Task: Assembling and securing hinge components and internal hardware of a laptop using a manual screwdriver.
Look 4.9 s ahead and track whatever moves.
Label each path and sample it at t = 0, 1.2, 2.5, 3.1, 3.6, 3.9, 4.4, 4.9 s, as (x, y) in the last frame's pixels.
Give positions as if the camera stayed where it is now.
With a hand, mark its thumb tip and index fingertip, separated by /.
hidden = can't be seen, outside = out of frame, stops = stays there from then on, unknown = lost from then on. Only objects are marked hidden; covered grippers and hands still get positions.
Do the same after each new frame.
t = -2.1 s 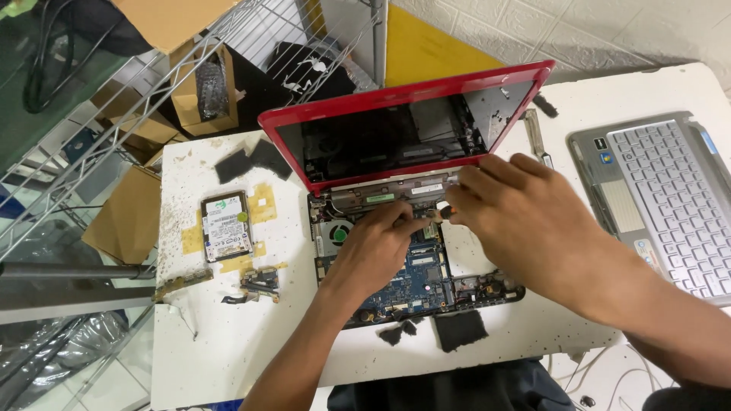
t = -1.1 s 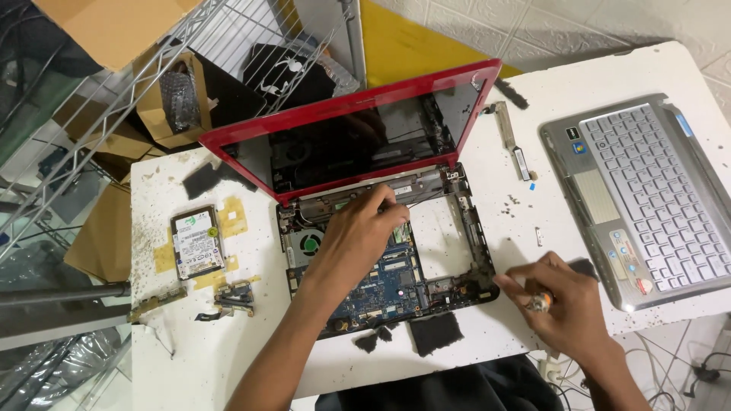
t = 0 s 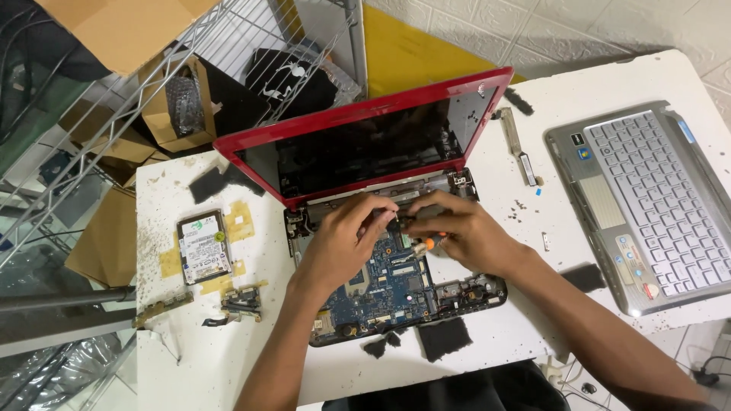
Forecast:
orange and black screwdriver: (431, 242) (476, 209) (497, 167) (500, 177) (497, 190) (495, 199) (488, 200) (497, 190)
left hand: (390, 214)/(398, 209) (398, 225)/(403, 230) (473, 185)/(473, 169) (451, 189)/(457, 187) (447, 181)/(459, 183) (449, 181)/(457, 180) (447, 177)/(455, 177) (443, 186)/(459, 183)
right hand: (421, 236)/(402, 231) (472, 211)/(455, 193) (480, 174)/(480, 170) (492, 181)/(486, 183) (492, 191)/(477, 180) (491, 194)/(477, 182) (488, 197)/(470, 182) (490, 188)/(472, 180)

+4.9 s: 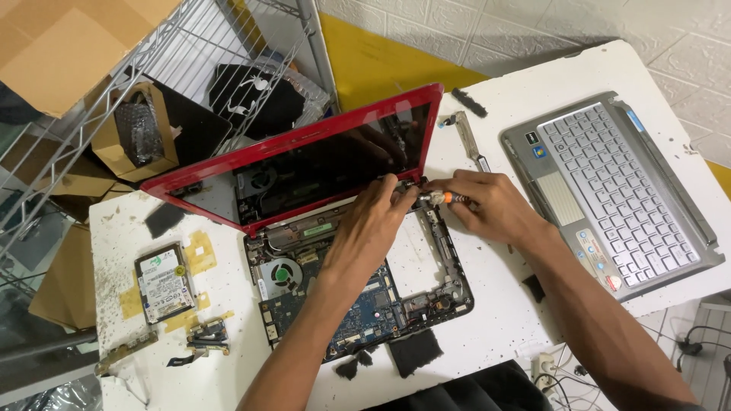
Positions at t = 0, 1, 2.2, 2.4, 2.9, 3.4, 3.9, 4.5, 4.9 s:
orange and black screwdriver: (450, 199) (450, 190) (441, 186) (440, 183) (445, 190) (433, 202) (450, 183) (457, 177) (441, 205)
left hand: (395, 201)/(411, 196) (400, 194)/(413, 192) (397, 199)/(407, 190) (390, 193)/(406, 182) (398, 198)/(400, 195) (411, 213)/(408, 216) (409, 214)/(410, 207) (404, 215)/(407, 214) (399, 219)/(402, 219)
right hand: (443, 197)/(425, 191) (446, 194)/(430, 186) (439, 199)/(432, 198) (436, 202)/(430, 204) (436, 199)/(428, 200) (441, 206)/(421, 195) (444, 194)/(432, 190) (448, 185)/(443, 188) (437, 206)/(424, 207)

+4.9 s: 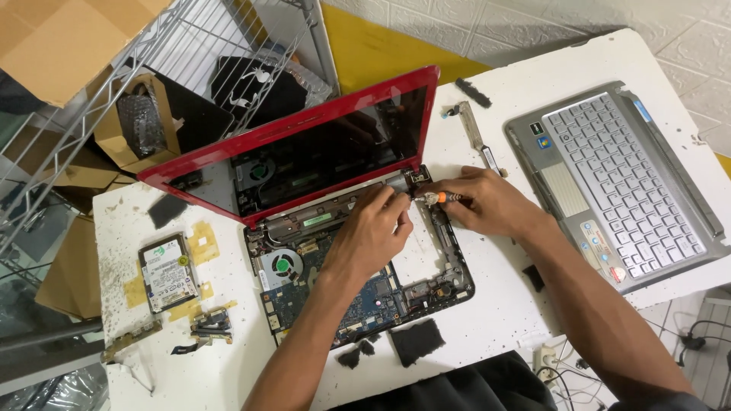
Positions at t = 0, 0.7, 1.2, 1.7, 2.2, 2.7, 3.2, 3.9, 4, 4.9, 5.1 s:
orange and black screwdriver: (443, 198) (444, 192) (440, 196) (451, 187) (449, 183) (463, 158) (443, 186) (448, 176) (448, 176) (475, 152) (482, 146)
left hand: (401, 211)/(404, 211) (390, 203)/(392, 208) (399, 209)/(402, 214) (410, 212)/(413, 211) (404, 209)/(417, 203) (400, 205)/(412, 198) (391, 200)/(405, 198) (393, 202)/(405, 203) (394, 202)/(406, 203) (389, 196)/(397, 191) (388, 196)/(400, 189)
right hand: (439, 199)/(426, 199) (443, 197)/(429, 197) (439, 202)/(425, 201) (445, 196)/(442, 202) (443, 191)/(438, 197) (454, 174)/(447, 178) (438, 196)/(435, 202) (443, 188)/(441, 192) (442, 189)/(439, 193) (453, 165)/(449, 163) (464, 160)/(457, 154)

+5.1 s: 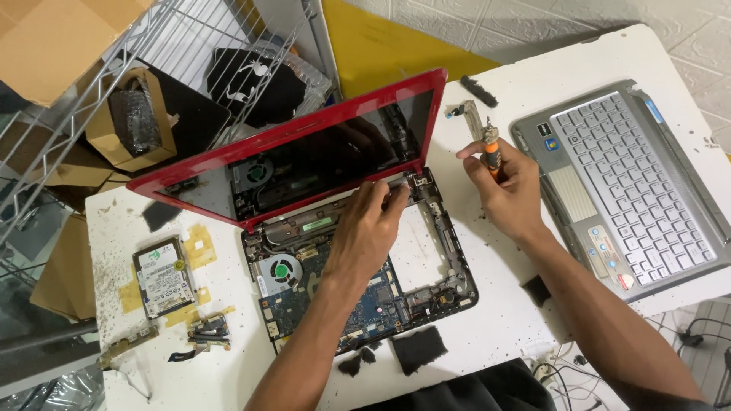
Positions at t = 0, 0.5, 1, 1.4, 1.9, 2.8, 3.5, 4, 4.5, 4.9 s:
orange and black screwdriver: (491, 151) (508, 152) (523, 153) (514, 162) (497, 164) (471, 166) (490, 164) (519, 154) (535, 151) (530, 154)
left hand: (392, 202)/(404, 194) (391, 189)/(404, 181) (385, 213)/(405, 177) (392, 204)/(405, 178) (391, 202)/(405, 176) (390, 182)/(406, 176) (382, 175)/(399, 157) (391, 172)/(395, 174) (416, 190)/(422, 180) (410, 206)/(422, 185)
right hand: (471, 165)/(464, 159) (486, 156)/(478, 148) (498, 156)/(486, 152) (489, 163)/(479, 158) (482, 166)/(471, 163) (456, 171)/(453, 163) (469, 164)/(467, 156) (491, 150)/(490, 151) (503, 148)/(502, 149) (500, 151)/(499, 152)

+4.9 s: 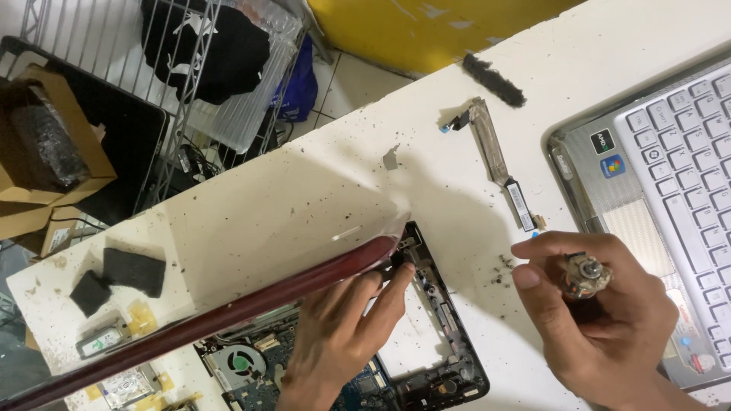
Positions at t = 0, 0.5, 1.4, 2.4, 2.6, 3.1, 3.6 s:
orange and black screwdriver: (581, 277) (566, 275) (538, 263) (517, 265) (487, 273) (415, 280) (410, 309)
left hand: (393, 287)/(406, 269) (394, 284)/(400, 264) (377, 283)/(380, 274) (356, 293)/(382, 267) (366, 280)/(384, 273) (373, 310)/(366, 314) (368, 328)/(368, 318)
right hand: (527, 263)/(524, 256) (515, 263)/(510, 256) (496, 262)/(499, 247) (481, 266)/(481, 249) (460, 278)/(455, 265) (422, 288)/(411, 295) (412, 307)/(388, 299)

